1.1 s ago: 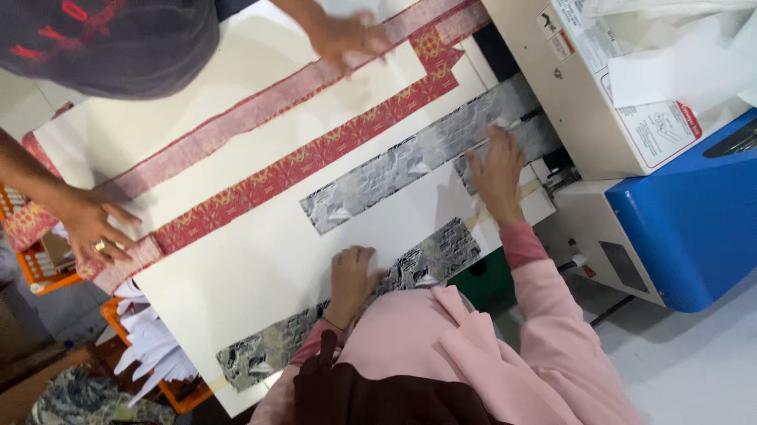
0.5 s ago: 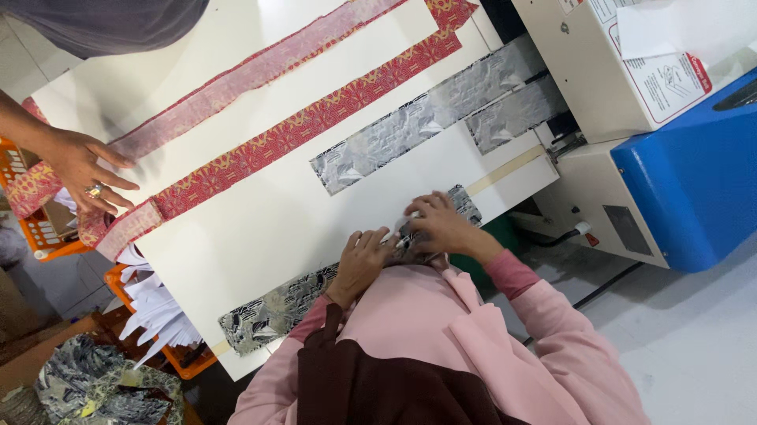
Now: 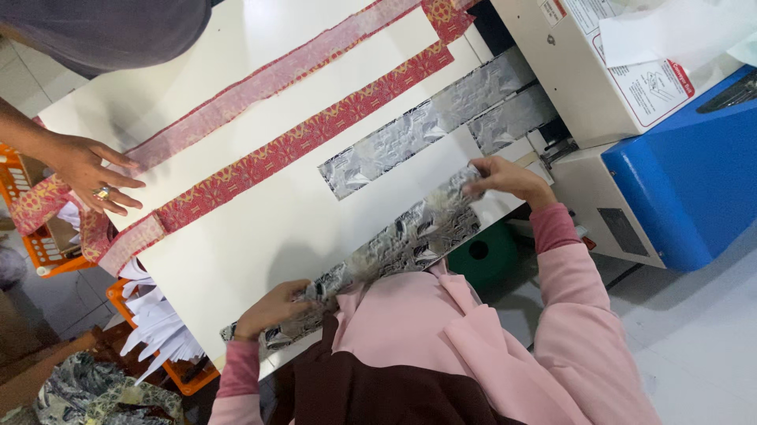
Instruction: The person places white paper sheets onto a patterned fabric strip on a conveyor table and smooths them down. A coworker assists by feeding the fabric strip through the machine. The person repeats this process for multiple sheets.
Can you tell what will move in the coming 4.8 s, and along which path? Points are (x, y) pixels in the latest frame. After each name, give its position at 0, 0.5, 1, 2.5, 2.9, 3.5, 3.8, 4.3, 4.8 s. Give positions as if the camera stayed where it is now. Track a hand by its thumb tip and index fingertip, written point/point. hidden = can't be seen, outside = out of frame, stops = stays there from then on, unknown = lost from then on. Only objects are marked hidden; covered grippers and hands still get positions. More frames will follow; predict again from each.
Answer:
grey patterned fabric strip: (367, 254) (345, 230) (362, 223) stops
translucent white paper strip: hidden hidden (683, 27) (685, 27) (687, 17) (549, 49) (481, 112) (358, 222) (362, 218)
left hand: (314, 305)/(315, 291) (252, 289)/(240, 286) (265, 254)/(239, 235) (598, 17)/(586, 12) (628, 1)/outside (403, 62)/(394, 61) (283, 177)/(273, 174) (249, 292)/(239, 281) (259, 296)/(234, 287)
right hand: (466, 190)/(466, 184) (452, 158)/(465, 148) (675, 38)/outside outside outside (721, 16)/outside (676, 48)/(679, 35) (470, 155)/(478, 138) (471, 150)/(487, 125)

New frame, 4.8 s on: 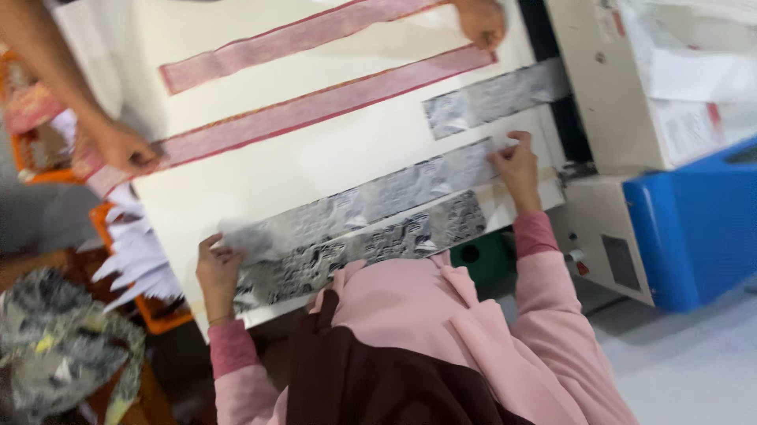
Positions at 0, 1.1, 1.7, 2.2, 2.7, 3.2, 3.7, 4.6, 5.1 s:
grey patterned fabric strip: (364, 204) (360, 197) (428, 181) (475, 162) stops
translucent white paper strip: (367, 198) (350, 196) (434, 179) (480, 160) stops
grey patterned fabric strip: (361, 248) (361, 248) (361, 248) (361, 248) (361, 248) (346, 257) (385, 248) (307, 180) (296, 175)
left hand: (244, 253)/(220, 238) (242, 248)/(232, 238) (324, 242)/(317, 221) (364, 233)/(357, 207) (374, 253)/(369, 231) (379, 248)/(380, 237) (346, 282)/(340, 265) (189, 219)/(167, 217) (257, 178)/(243, 162)
right hand: (489, 156)/(510, 135) (495, 152)/(508, 140) (484, 154)/(522, 144) (521, 128)/(566, 125) (485, 166)/(509, 145) (404, 255)/(394, 229) (478, 250)/(478, 227) (436, 121)/(449, 112) (665, 76)/(731, 53)

